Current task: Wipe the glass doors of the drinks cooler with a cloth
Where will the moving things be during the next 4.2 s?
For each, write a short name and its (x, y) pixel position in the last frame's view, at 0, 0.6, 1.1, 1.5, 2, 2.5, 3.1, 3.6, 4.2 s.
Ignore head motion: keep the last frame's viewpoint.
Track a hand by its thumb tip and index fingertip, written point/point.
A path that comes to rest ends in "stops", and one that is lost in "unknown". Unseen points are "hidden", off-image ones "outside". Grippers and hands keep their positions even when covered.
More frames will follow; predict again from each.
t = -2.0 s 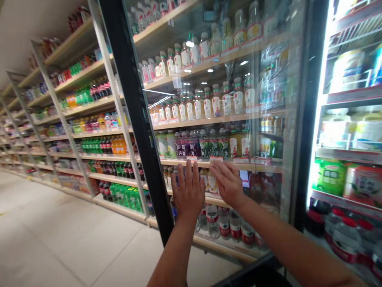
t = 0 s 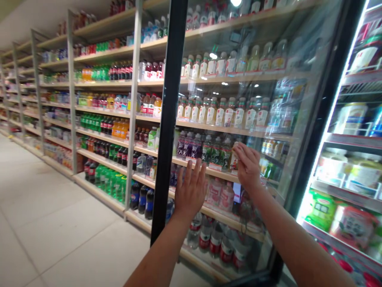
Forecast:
small crumpled whitish cloth: (238, 147) (280, 154) (262, 137) (187, 141) (282, 148) (274, 157) (246, 137) (212, 199) (250, 156)
right hand: (242, 155)/(237, 145) (274, 159)/(277, 147) (260, 143)/(264, 130) (196, 155)/(183, 143) (279, 152)/(287, 144) (272, 162)/(275, 151) (249, 145)/(245, 132) (218, 211)/(207, 204) (251, 163)/(249, 150)

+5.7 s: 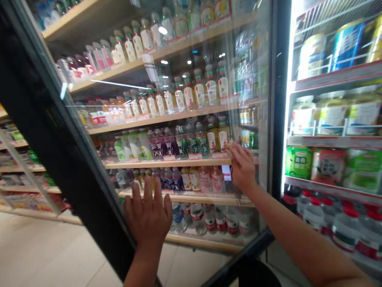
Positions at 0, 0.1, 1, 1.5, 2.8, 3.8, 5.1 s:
small crumpled whitish cloth: (230, 148) (234, 149) (181, 178) (184, 197) (202, 158) (199, 147) (180, 171)
left hand: (167, 196)/(159, 182) (167, 202)/(160, 188) (169, 206)/(161, 194) (169, 207)/(160, 195) (170, 207)/(163, 193) (163, 148)/(155, 122) (163, 148)/(155, 123)
right hand: (234, 159)/(228, 148) (235, 160)/(230, 147) (190, 186)/(175, 182) (193, 204)/(177, 202) (208, 170)/(197, 160) (203, 160)/(190, 149) (186, 184)/(173, 174)

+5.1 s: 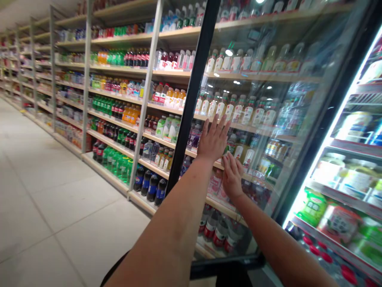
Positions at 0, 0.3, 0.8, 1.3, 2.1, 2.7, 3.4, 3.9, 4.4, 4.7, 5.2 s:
small crumpled whitish cloth: (227, 157) (236, 148) (262, 107) (256, 111) (249, 147) (250, 128) (243, 134) (255, 123) (264, 122) (250, 140) (263, 86)
left hand: (226, 138)/(230, 121) (225, 138)/(230, 121) (224, 138)/(229, 121) (225, 138)/(230, 120) (231, 116)/(236, 99) (231, 116)/(237, 99) (231, 118)/(239, 98) (228, 118)/(235, 100) (228, 119)/(236, 100) stops
right hand: (225, 168)/(224, 157) (231, 159)/(229, 148) (261, 115)/(261, 102) (254, 115)/(255, 104) (247, 154)/(243, 148) (251, 132)/(245, 125) (242, 141)/(238, 132) (257, 127)/(253, 117) (262, 127)/(260, 117) (251, 143)/(246, 135) (264, 92)/(256, 86)

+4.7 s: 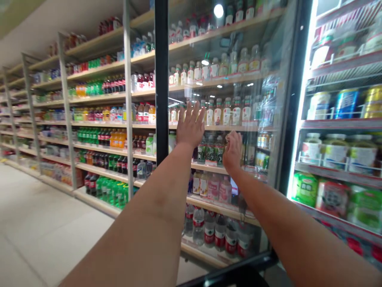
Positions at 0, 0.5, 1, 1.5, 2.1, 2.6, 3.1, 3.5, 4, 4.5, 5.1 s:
small crumpled whitish cloth: (229, 140) (226, 90) (217, 138) (220, 148) (244, 101) (243, 141) (249, 139) (264, 114) (249, 99) (237, 127) (225, 165)
left hand: (203, 124)/(205, 107) (203, 126)/(205, 107) (203, 126)/(206, 106) (204, 125)/(206, 107) (203, 126)/(206, 107) (209, 135)/(211, 105) (210, 141)/(211, 107) (210, 138)/(211, 105) (207, 135)/(212, 108) (208, 125)/(209, 105) (209, 124)/(208, 106)
right hand: (229, 142)/(225, 136) (228, 95)/(220, 91) (217, 144)/(211, 136) (220, 156)/(214, 151) (244, 107)/(238, 101) (244, 144)/(242, 135) (249, 142)/(247, 134) (265, 116)/(261, 112) (250, 104)/(245, 96) (236, 130)/(232, 125) (228, 178)/(222, 171)

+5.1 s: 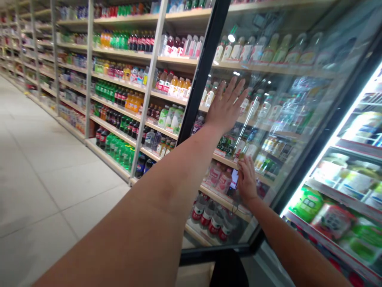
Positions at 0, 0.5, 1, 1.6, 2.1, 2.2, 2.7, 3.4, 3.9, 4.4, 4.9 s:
small crumpled whitish cloth: (241, 158) (274, 136) (269, 93) (244, 121) (257, 88) (263, 82) (282, 111) (274, 148) (263, 151) (253, 151) (243, 117)
left hand: (242, 110)/(250, 89) (239, 109)/(248, 91) (242, 116)/(252, 90) (246, 120)/(255, 88) (238, 109)/(247, 90) (237, 111)/(247, 90) (233, 111)/(247, 89) (236, 110)/(246, 91) (238, 109)/(247, 91) (238, 110)/(247, 91) (243, 117)/(254, 100)
right hand: (240, 170)/(236, 163) (273, 139)/(271, 130) (263, 97)/(264, 86) (241, 134)/(233, 124) (257, 92)/(252, 83) (263, 86)/(259, 77) (284, 114)/(285, 103) (271, 152)/(275, 143) (261, 155)/(264, 145) (253, 153)/(257, 142) (237, 128)/(255, 112)

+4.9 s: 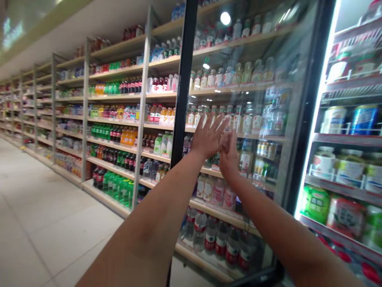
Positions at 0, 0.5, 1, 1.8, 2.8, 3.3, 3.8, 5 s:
small crumpled whitish cloth: (226, 136) (233, 142) (230, 129) (222, 102) (217, 122) (232, 108) (247, 144) (235, 107)
left hand: (225, 136)/(230, 121) (227, 142)/(231, 138) (224, 142)/(236, 132) (217, 112)/(224, 107) (215, 133)/(223, 129) (231, 118)/(235, 115) (242, 147)/(244, 146) (231, 117)/(238, 114)
right hand: (224, 146)/(234, 130) (234, 162)/(237, 149) (237, 165)/(240, 152) (237, 166)/(241, 153) (238, 167)/(240, 153) (263, 134)/(270, 127) (263, 137)/(267, 128) (256, 139)/(258, 128)

